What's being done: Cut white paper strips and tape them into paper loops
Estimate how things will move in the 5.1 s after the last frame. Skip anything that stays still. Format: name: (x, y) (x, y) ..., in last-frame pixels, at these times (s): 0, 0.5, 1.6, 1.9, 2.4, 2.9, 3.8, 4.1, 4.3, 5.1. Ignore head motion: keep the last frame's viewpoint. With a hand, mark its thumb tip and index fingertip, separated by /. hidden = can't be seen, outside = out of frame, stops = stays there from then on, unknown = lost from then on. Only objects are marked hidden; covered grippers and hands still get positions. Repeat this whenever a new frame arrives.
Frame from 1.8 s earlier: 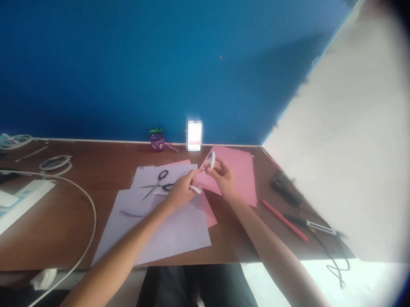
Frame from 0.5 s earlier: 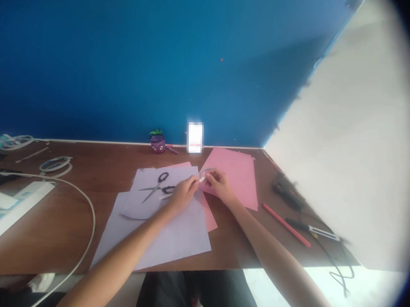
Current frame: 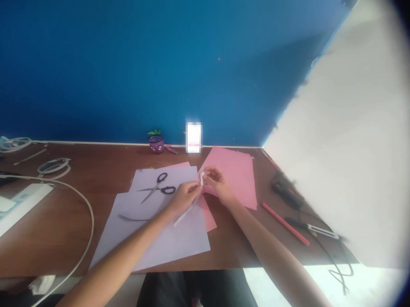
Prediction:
pale lavender paper strip: (190, 207) (190, 211) (189, 212) (189, 211) (188, 211) (187, 213) (186, 216) (189, 209) (188, 208) (193, 196)
left hand: (202, 185)/(202, 194) (199, 182)/(199, 184) (196, 181)/(196, 183) (196, 181)/(196, 184) (196, 181)/(196, 184) (195, 182)/(195, 185) (196, 182)/(196, 185) (196, 180)/(194, 184) (196, 180)/(196, 184) (200, 185)/(201, 191)
right hand: (204, 176)/(206, 172) (203, 182)/(205, 181) (198, 182)/(193, 183) (198, 183)/(193, 183) (199, 185)/(193, 186) (198, 183)/(192, 186) (199, 184)/(196, 188) (197, 183)/(199, 184) (198, 184)/(199, 180) (211, 171)/(210, 167)

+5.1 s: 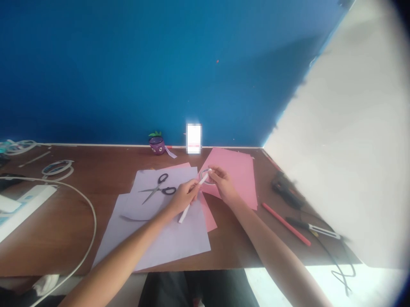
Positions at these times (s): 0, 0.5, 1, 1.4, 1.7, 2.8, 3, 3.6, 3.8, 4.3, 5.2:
pale lavender paper strip: (193, 196) (200, 181) (201, 179) (208, 178) (210, 177) (200, 179) stops
left hand: (201, 185)/(202, 191) (197, 183)/(199, 190) (196, 183)/(196, 189) (198, 184)/(201, 186) (198, 183)/(200, 186) (197, 181)/(198, 184) (198, 183)/(199, 183) (197, 183)/(197, 184) (197, 184)/(197, 185) stops
right hand: (211, 172)/(210, 168) (224, 166)/(224, 163) (229, 164)/(231, 159) (238, 165)/(240, 161) (241, 164)/(243, 161) (203, 182)/(197, 183) stops

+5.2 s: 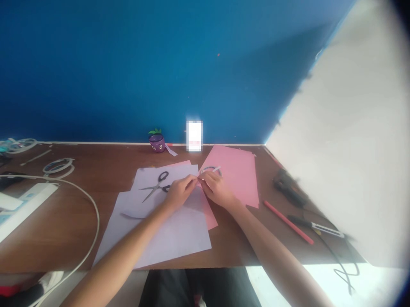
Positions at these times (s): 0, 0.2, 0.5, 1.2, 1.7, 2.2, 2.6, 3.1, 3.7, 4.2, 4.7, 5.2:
pale lavender paper strip: (200, 177) (200, 177) (200, 176) (199, 178) (199, 179) (200, 178) (200, 178) (200, 180) (200, 176) (196, 173) (195, 172) (187, 167)
white tape backing strip: hidden hidden hidden hidden hidden hidden hidden (205, 176) (208, 171) (211, 169) stops
left hand: (195, 182)/(197, 185) (196, 183)/(197, 185) (195, 183)/(196, 186) (195, 182)/(196, 186) (196, 183)/(197, 186) (197, 183)/(197, 187) (197, 183)/(197, 186) (193, 179)/(192, 183) (191, 175)/(193, 179) (186, 172)/(185, 177) (184, 171)/(183, 176) (176, 167)/(175, 170)
right hand: (203, 181)/(198, 182) (203, 181)/(199, 182) (202, 182)/(198, 183) (201, 184)/(197, 185) (202, 183)/(199, 185) (202, 184)/(201, 187) (205, 183)/(205, 186) (210, 177)/(209, 180) (216, 172)/(217, 176) (220, 169)/(220, 173) (226, 163)/(226, 167) (216, 171)/(216, 166)

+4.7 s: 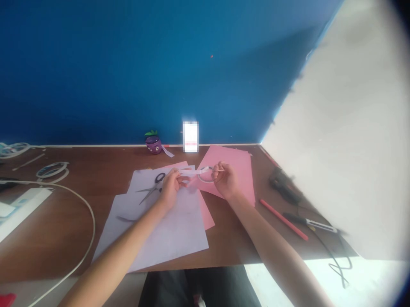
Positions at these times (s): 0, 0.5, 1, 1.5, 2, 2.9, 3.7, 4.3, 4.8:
white tape roll: (208, 174) (208, 174) (208, 174) (208, 174) (208, 174) (261, 165) stops
pale lavender paper strip: (191, 173) (183, 168) (177, 166) (174, 166) (178, 171) (181, 175) (170, 159) (179, 186) (201, 154)
white tape backing strip: (208, 170) (205, 168) (208, 168) (243, 164) hidden hidden hidden hidden hidden
left hand: (180, 172)/(179, 177) (172, 169)/(172, 172) (158, 167)/(157, 169) (154, 167)/(153, 169) (162, 165)/(162, 168) (176, 170)/(178, 176) (178, 161)/(178, 166) (176, 175)/(177, 177) (175, 176)/(178, 176)
right hand: (222, 163)/(222, 167) (212, 171)/(213, 167) (222, 163)/(221, 169) (244, 163)/(246, 169) (248, 164)/(248, 156) (259, 170)/(257, 165) (186, 194)/(180, 189) (182, 192)/(181, 195) (217, 143)/(216, 144)

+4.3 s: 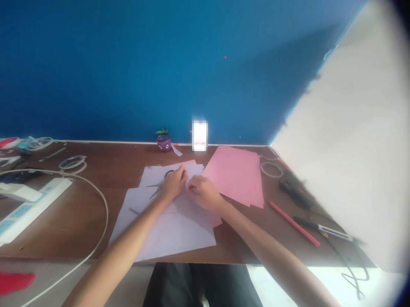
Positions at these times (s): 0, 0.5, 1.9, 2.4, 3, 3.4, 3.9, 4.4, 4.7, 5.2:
pale lavender paper strip: (188, 183) (211, 153) (238, 153) (229, 167) (227, 173) (229, 174) (228, 175) (228, 175) (239, 168) (241, 167)
left hand: (185, 173)/(186, 175) (184, 174)/(187, 174) (236, 181)/(225, 153) (231, 182)/(228, 174) (220, 182)/(217, 185) (223, 184)/(219, 188) (218, 180)/(217, 179) (218, 179)/(216, 182) stops
right hand: (191, 189)/(190, 192) (227, 143)/(227, 144) (255, 148)/(242, 158) (241, 161)/(233, 171) (251, 159)/(248, 165) (252, 160)/(249, 164) (251, 160)/(248, 163) (252, 159)/(248, 165) (252, 159)/(251, 171) (255, 157)/(252, 169)

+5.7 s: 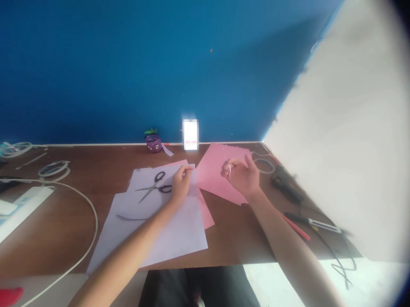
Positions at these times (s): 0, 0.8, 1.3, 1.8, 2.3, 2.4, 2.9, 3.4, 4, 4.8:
pale lavender paper strip: (229, 168) (235, 164) (238, 161) (238, 161) (236, 164) (235, 164) (235, 163) (212, 187) stops
left hand: (190, 171)/(194, 170) (190, 181)/(195, 175) (209, 168)/(199, 164) (208, 165)/(202, 164) (209, 173)/(198, 159) (209, 179)/(198, 165) (200, 179)/(194, 175) (196, 177)/(196, 174) stops
right hand: (246, 154)/(234, 163) (234, 161)/(233, 161) (237, 159)/(236, 160) (238, 158)/(236, 159) (235, 160)/(233, 160) (235, 159)/(233, 161) (234, 158)/(232, 162) (204, 180)/(215, 189) (202, 179)/(209, 187) (203, 181)/(208, 187)

